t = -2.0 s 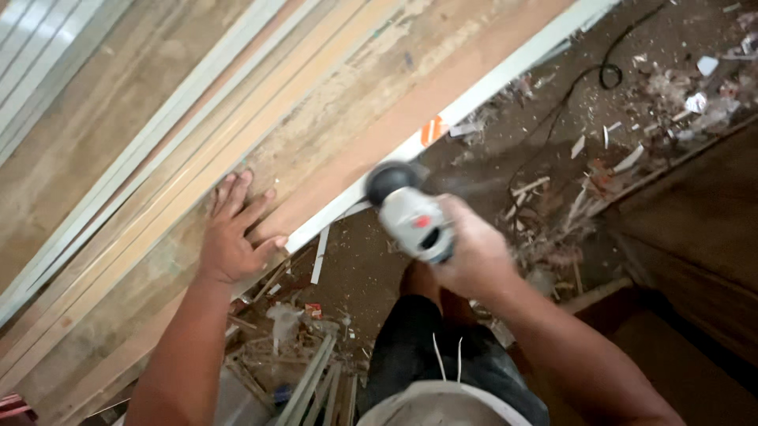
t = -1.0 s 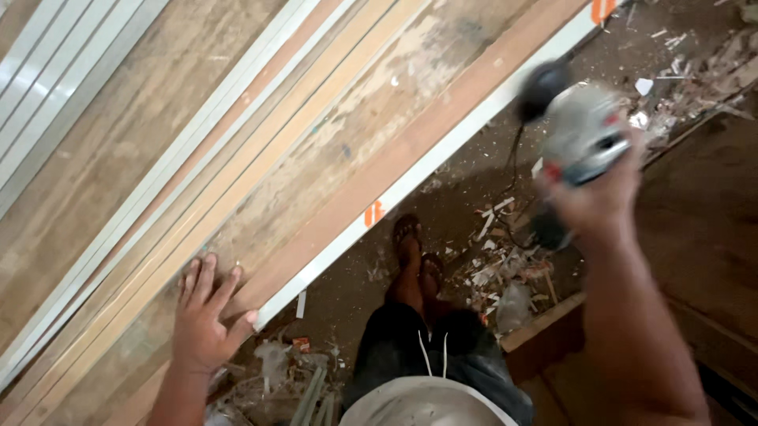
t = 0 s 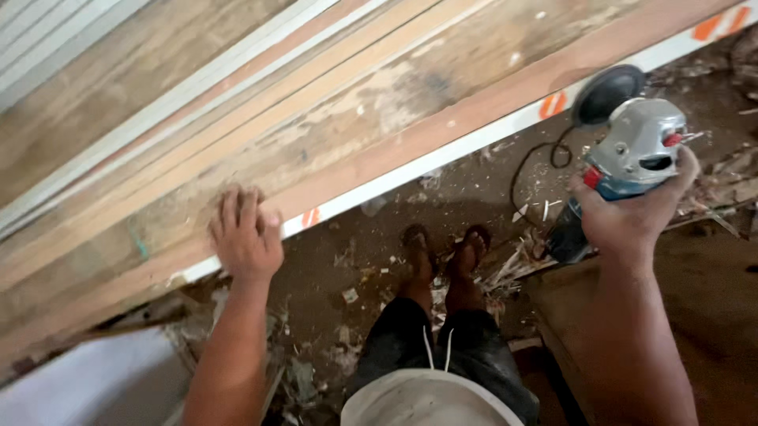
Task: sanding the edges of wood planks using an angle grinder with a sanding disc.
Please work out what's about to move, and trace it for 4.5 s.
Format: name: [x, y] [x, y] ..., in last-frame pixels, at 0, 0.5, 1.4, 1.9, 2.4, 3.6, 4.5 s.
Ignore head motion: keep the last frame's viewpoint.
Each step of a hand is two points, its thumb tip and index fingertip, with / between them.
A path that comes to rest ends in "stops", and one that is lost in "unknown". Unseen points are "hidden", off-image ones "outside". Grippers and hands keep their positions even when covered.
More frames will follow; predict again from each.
grey angle grinder with black sanding disc: [628, 148] [390, 241] [674, 134] [573, 168] [521, 186] [698, 123] [645, 136]
left hand: [274, 217]/[255, 192] [249, 222]/[250, 194] [300, 230]/[256, 192] [300, 228]/[256, 191] [365, 189]/[323, 157] [392, 184]/[347, 149] [409, 183]/[354, 144]
right hand: [554, 190]/[631, 151] [395, 272]/[408, 235] [624, 165]/[719, 120] [560, 205]/[605, 161] [521, 227]/[552, 175] [659, 167]/[744, 111] [650, 174]/[676, 129]

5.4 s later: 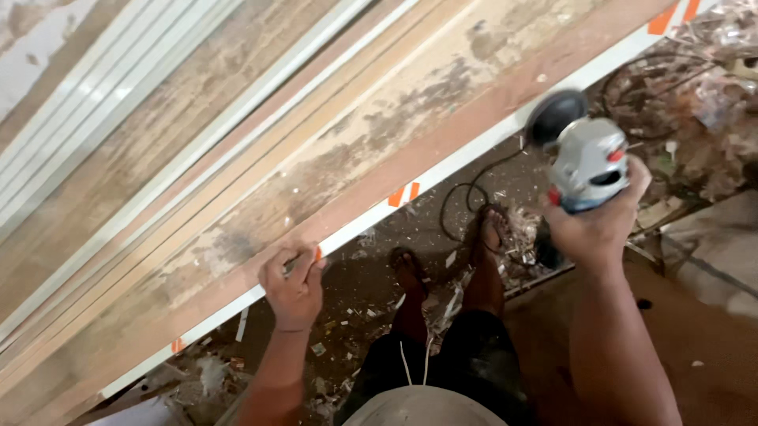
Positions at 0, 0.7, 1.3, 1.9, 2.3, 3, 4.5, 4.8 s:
grey angle grinder with black sanding disc: [585, 160] [376, 273] [568, 172] [554, 207] [409, 262] [602, 151] [671, 117] [587, 185]
left hand: [326, 262]/[315, 250] [301, 274]/[286, 259] [356, 245]/[340, 232] [306, 276]/[287, 267] [313, 252]/[282, 225] [320, 254]/[289, 225] [387, 217]/[374, 203] [366, 229]/[350, 217]
right hand: [538, 204]/[612, 162] [402, 296]/[396, 256] [541, 212]/[603, 166] [528, 246]/[589, 200] [425, 289]/[433, 242] [569, 188]/[642, 141] [624, 158]/[712, 118] [556, 222]/[618, 182]

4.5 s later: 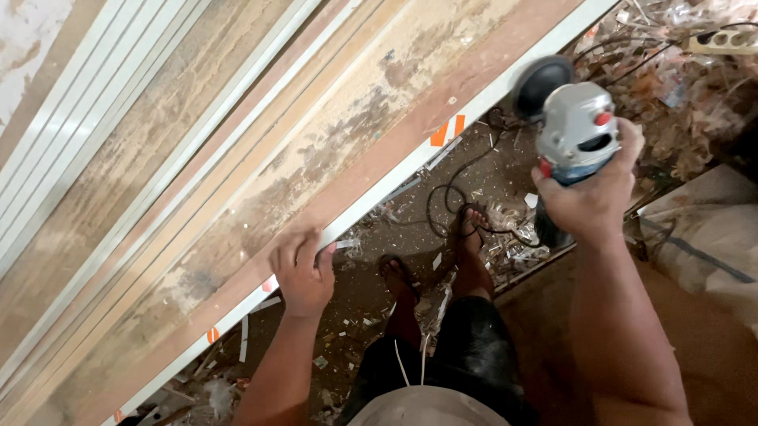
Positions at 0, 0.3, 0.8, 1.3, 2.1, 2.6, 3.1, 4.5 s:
grey angle grinder with black sanding disc: [573, 130] [507, 201] [412, 243] [557, 145] [385, 266] [489, 185] [569, 123] [592, 110]
left hand: [332, 246]/[320, 234] [315, 260]/[300, 248] [310, 266]/[291, 256] [306, 269]/[291, 259] [291, 268]/[255, 243] [335, 231]/[291, 201] [343, 223]/[299, 192] [337, 223]/[301, 191]
right hand: [539, 172]/[608, 129] [486, 238]/[531, 197] [423, 275]/[438, 227] [524, 184]/[590, 141] [397, 291]/[400, 253] [476, 216]/[519, 166] [535, 169]/[592, 118] [634, 93]/[602, 94]

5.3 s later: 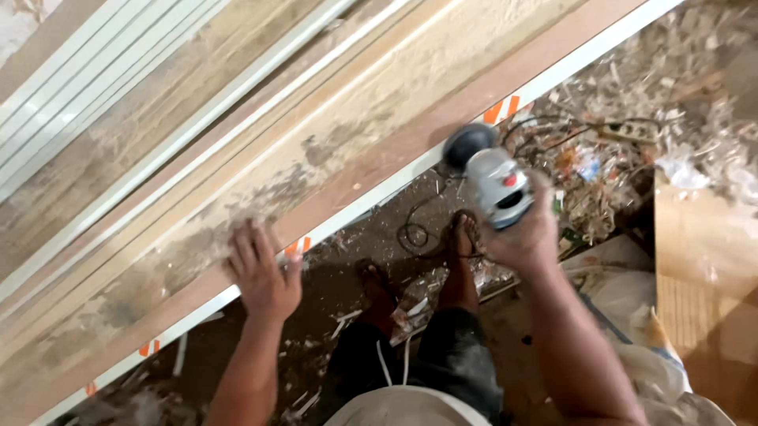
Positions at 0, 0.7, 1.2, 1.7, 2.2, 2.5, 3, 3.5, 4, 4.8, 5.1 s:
grey angle grinder with black sanding disc: [496, 185] [478, 190] [464, 205] [649, 103] [438, 236] [419, 237] [570, 150] [583, 141] [431, 228] [705, 63] [551, 157]
left hand: [301, 254]/[256, 223] [312, 229]/[288, 197] [340, 226]/[305, 192] [394, 198]/[382, 183] [307, 258]/[293, 247] [316, 230]/[286, 206] [322, 230]/[290, 207] [320, 229]/[290, 206] [315, 229]/[289, 205] [331, 225]/[294, 203] [322, 230]/[293, 205]
right hand: [479, 217]/[524, 177] [468, 227]/[514, 182] [466, 236]/[490, 193] [599, 141]/[681, 98] [449, 267]/[464, 224] [434, 266]/[442, 217] [546, 187]/[603, 143] [555, 180]/[618, 133] [448, 260]/[460, 208] [655, 113]/[740, 57] [535, 190]/[575, 144]

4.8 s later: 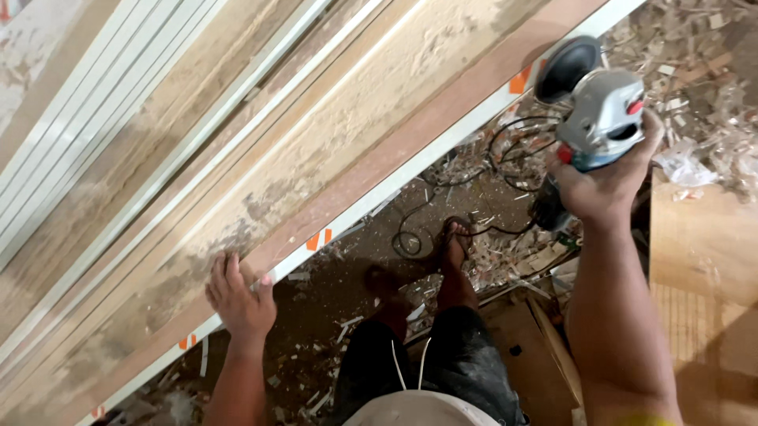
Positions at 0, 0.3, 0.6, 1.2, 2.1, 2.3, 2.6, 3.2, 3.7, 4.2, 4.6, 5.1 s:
grey angle grinder with black sanding disc: [599, 116] [473, 201] [366, 270] [606, 111] [390, 263] [411, 240] [510, 176] [414, 237] [466, 203] [559, 145] [385, 263] [500, 184]
long plank with white edge and orange marks: [314, 225] [314, 225] [314, 225] [314, 225] [314, 225] [314, 225] [314, 225] [338, 214] stops
left hand: [264, 279]/[235, 255] [257, 283]/[235, 256] [254, 287]/[229, 256] [399, 213]/[378, 194] [301, 263]/[276, 257] [302, 265]/[277, 261] [301, 264]/[276, 262] [298, 265]/[275, 262] [268, 291]/[245, 289] [266, 293]/[246, 293] [266, 292]/[246, 289] [243, 311]/[227, 305]
right hand: [562, 162]/[626, 114] [460, 234]/[496, 187] [377, 297]/[389, 251] [577, 152]/[643, 100] [414, 290]/[411, 236] [425, 269]/[427, 223] [495, 206]/[539, 155] [431, 268]/[428, 224] [460, 238]/[487, 188] [527, 189]/[596, 144] [407, 282]/[409, 239] [493, 217]/[529, 170]

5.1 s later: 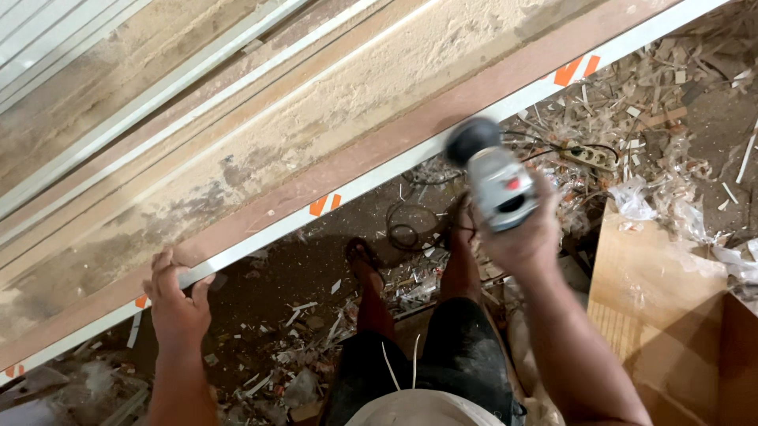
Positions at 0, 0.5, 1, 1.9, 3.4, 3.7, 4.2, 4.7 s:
grey angle grinder with black sanding disc: [499, 185] [590, 144] [404, 238] [643, 129] [631, 130] [495, 184] [415, 233] [456, 200]
long plank with white edge and orange marks: [326, 189] [340, 180] [343, 178] [343, 179] [356, 174] [350, 175] [342, 178] [337, 176]
left hand: [205, 279]/[187, 270] [289, 245]/[260, 231] [241, 258]/[224, 249] [230, 262]/[215, 252] [287, 232]/[275, 228] [290, 234]/[273, 225] [262, 250]/[242, 245] [224, 266]/[209, 262]
right hand: [485, 215]/[531, 175] [550, 178]/[619, 145] [416, 259]/[426, 219] [596, 169]/[668, 134] [582, 167]/[651, 129] [482, 218]/[522, 176] [426, 265]/[442, 218] [465, 231]/[486, 185]

